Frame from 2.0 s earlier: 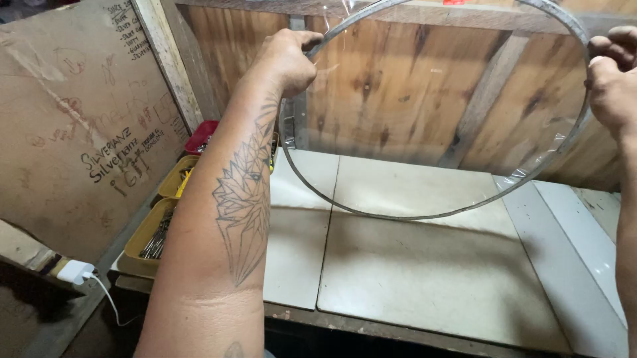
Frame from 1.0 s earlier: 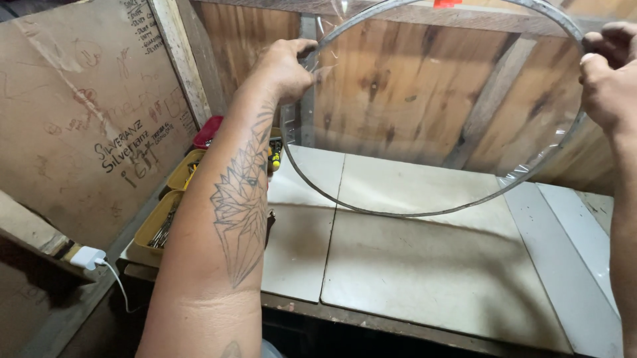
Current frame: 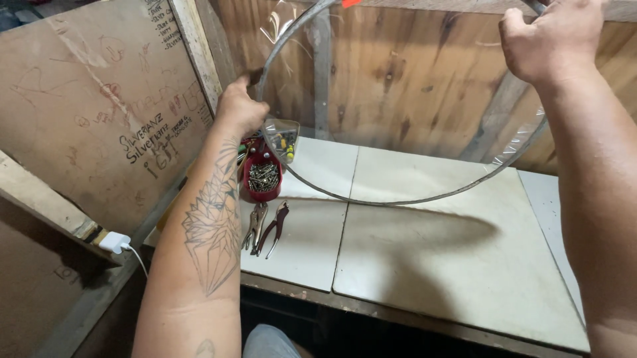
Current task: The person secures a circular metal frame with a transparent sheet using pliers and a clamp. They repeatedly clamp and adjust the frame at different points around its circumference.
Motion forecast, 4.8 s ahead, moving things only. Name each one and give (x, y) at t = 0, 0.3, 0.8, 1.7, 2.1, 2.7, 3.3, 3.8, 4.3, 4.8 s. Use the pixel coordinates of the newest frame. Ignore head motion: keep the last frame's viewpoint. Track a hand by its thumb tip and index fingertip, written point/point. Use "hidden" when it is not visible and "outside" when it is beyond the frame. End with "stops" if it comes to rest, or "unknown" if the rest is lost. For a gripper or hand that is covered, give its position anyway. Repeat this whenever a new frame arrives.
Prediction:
metal hoop with transparent sheet: (408, 85) (397, 84) (391, 83) (419, 133) (417, 214) (411, 227) (380, 241) (374, 248) (399, 242) (423, 240)
black spring clamp with orange tips: (351, 3) (333, 7) (317, 8) (344, 49) (346, 277) (321, 292) (283, 296) (275, 299) (317, 291) (351, 320)
left hand: (261, 110)/(258, 78) (258, 113)/(254, 79) (254, 117)/(246, 85) (270, 170)/(250, 132) (314, 250)/(297, 228) (386, 342)/(373, 305) (354, 306)/(350, 312) (335, 315)/(333, 316) (387, 343)/(380, 318) (331, 316)/(338, 317)
right hand: (516, 10)/(535, 22) (499, 9)/(513, 19) outside/(491, 10) (548, 118)/(605, 69) (481, 269)/(494, 264) (452, 299)/(459, 297) (449, 338)/(458, 333) (435, 351)/(456, 320) unknown

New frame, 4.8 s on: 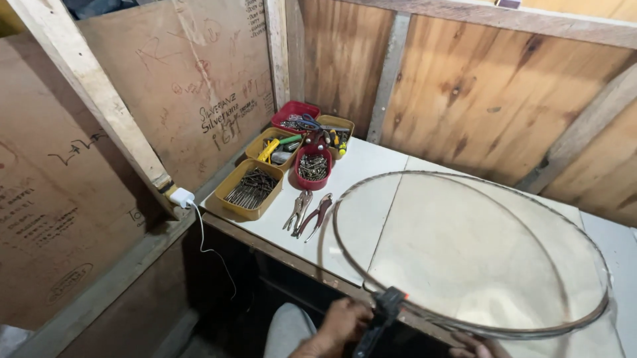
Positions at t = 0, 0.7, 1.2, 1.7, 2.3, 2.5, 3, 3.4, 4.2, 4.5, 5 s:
metal hoop with transparent sheet: (470, 253) (463, 261) (460, 267) (443, 249) (455, 267) (450, 264) (461, 241) stops
black spring clamp with orange tips: (383, 313) (431, 331) outside outside outside outside (585, 341) (586, 342) (586, 340) (591, 342) (592, 340)
silver locking pliers: (299, 211) (299, 211) (299, 211) (299, 211) (299, 211) (299, 211) (299, 211) (299, 211) (303, 206) (300, 211) (275, 188)
left hand: (364, 305)/(370, 308) (351, 272)/(366, 270) (394, 350)/(398, 331) (379, 318)/(371, 293) (405, 349)/(402, 334) outside/(424, 350) (381, 294)/(376, 277) (325, 242)/(322, 227) (303, 228)/(302, 216) (299, 228)/(289, 226) (290, 217)/(287, 209)

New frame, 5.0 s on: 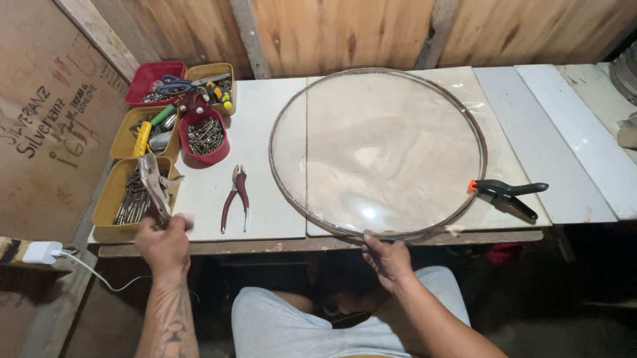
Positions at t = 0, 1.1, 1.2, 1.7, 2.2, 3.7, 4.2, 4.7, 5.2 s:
silver locking pliers: (156, 189) (244, 221) (263, 225) (332, 263) (351, 264) stops
left hand: (184, 217)/(176, 210) (255, 256)/(260, 223) (265, 265)/(277, 223) (333, 304)/(333, 252) (349, 299)/(351, 251) (354, 301)/(354, 251) (350, 300)/(353, 253) (349, 293)/(358, 260) (352, 297)/(351, 295)
right hand: (362, 237)/(369, 242) (364, 232)/(372, 236) (362, 230)/(371, 237) (366, 225)/(377, 237) (367, 224)/(380, 239) (365, 227)/(376, 241) (366, 226)/(378, 241) (365, 227)/(377, 241) (370, 238)/(369, 252)

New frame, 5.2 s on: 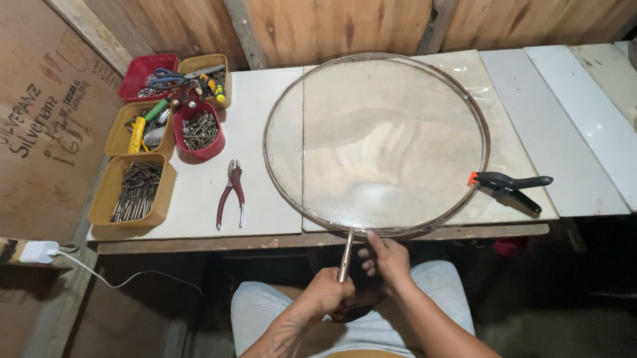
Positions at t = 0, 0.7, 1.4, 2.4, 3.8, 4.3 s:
black spring clamp with orange tips: (508, 186) (507, 190) (508, 189) (507, 188) (498, 174) (499, 175)
silver locking pliers: (345, 259) (342, 261) (342, 261) (311, 254) (346, 243) (347, 242)
left hand: (349, 292)/(348, 291) (347, 298)/(347, 289) (331, 315)/(318, 305) (323, 289)/(325, 256) (346, 282)/(358, 236) (358, 278)/(351, 266)
right hand: (369, 232)/(368, 246) (358, 263)/(353, 264) (344, 260)/(343, 248) (355, 221)/(366, 237) (354, 203)/(360, 217) (355, 203)/(358, 218)

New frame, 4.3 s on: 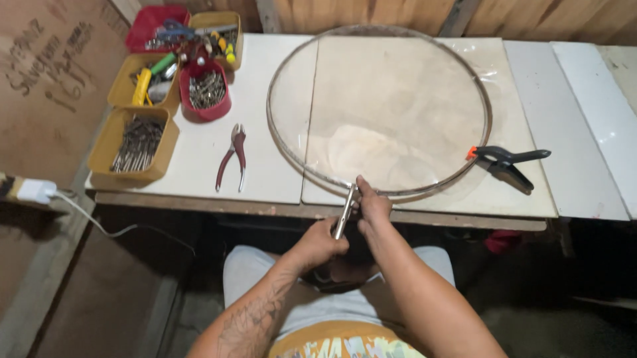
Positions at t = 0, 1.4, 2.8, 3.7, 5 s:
metal hoop with transparent sheet: (378, 110) (379, 135) (372, 111) (372, 106) (370, 111)
black spring clamp with orange tips: (506, 161) (497, 157) (492, 166) (491, 162) (499, 171)
silver locking pliers: (345, 212) (344, 210) (337, 219) (335, 217) (338, 226)
red-handled pliers: (234, 154) (234, 154) (234, 154) (242, 159) (308, 233)
left hand: (352, 247)/(346, 236) (353, 246)/(346, 230) (337, 242)/(330, 249) (248, 171)/(241, 184) (305, 257)/(324, 237)
right hand: (357, 176)/(358, 191) (359, 175)/(360, 190) (327, 264)/(312, 260) (310, 260)/(312, 264) (313, 283)/(316, 288)

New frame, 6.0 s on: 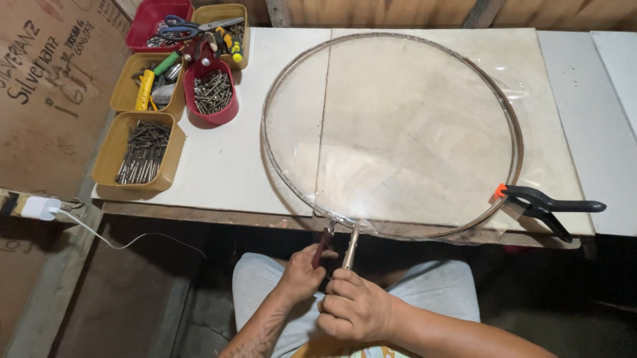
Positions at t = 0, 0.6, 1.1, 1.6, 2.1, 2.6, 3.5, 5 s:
metal hoop with transparent sheet: (391, 135) (390, 134) (390, 132) (392, 133) (391, 132) (393, 132) (407, 124) (409, 127)
red-handled pliers: (322, 246) (326, 245) (327, 244) (329, 246) (336, 246) (335, 246) (313, 244) (317, 238)
left hand: (317, 270)/(336, 255) (321, 269)/(338, 256) (326, 268)/(333, 266) (333, 265)/(343, 255) (345, 266)/(342, 263) (344, 270)/(332, 273) (302, 279)/(309, 279) (308, 265)/(304, 268)
right hand: (321, 311)/(323, 317) (320, 302)/(325, 309) (319, 298)/(324, 304) (321, 301)/(324, 307) (323, 301)/(325, 308) (325, 298)/(326, 302) (317, 298)/(318, 303) (318, 298)/(320, 302)

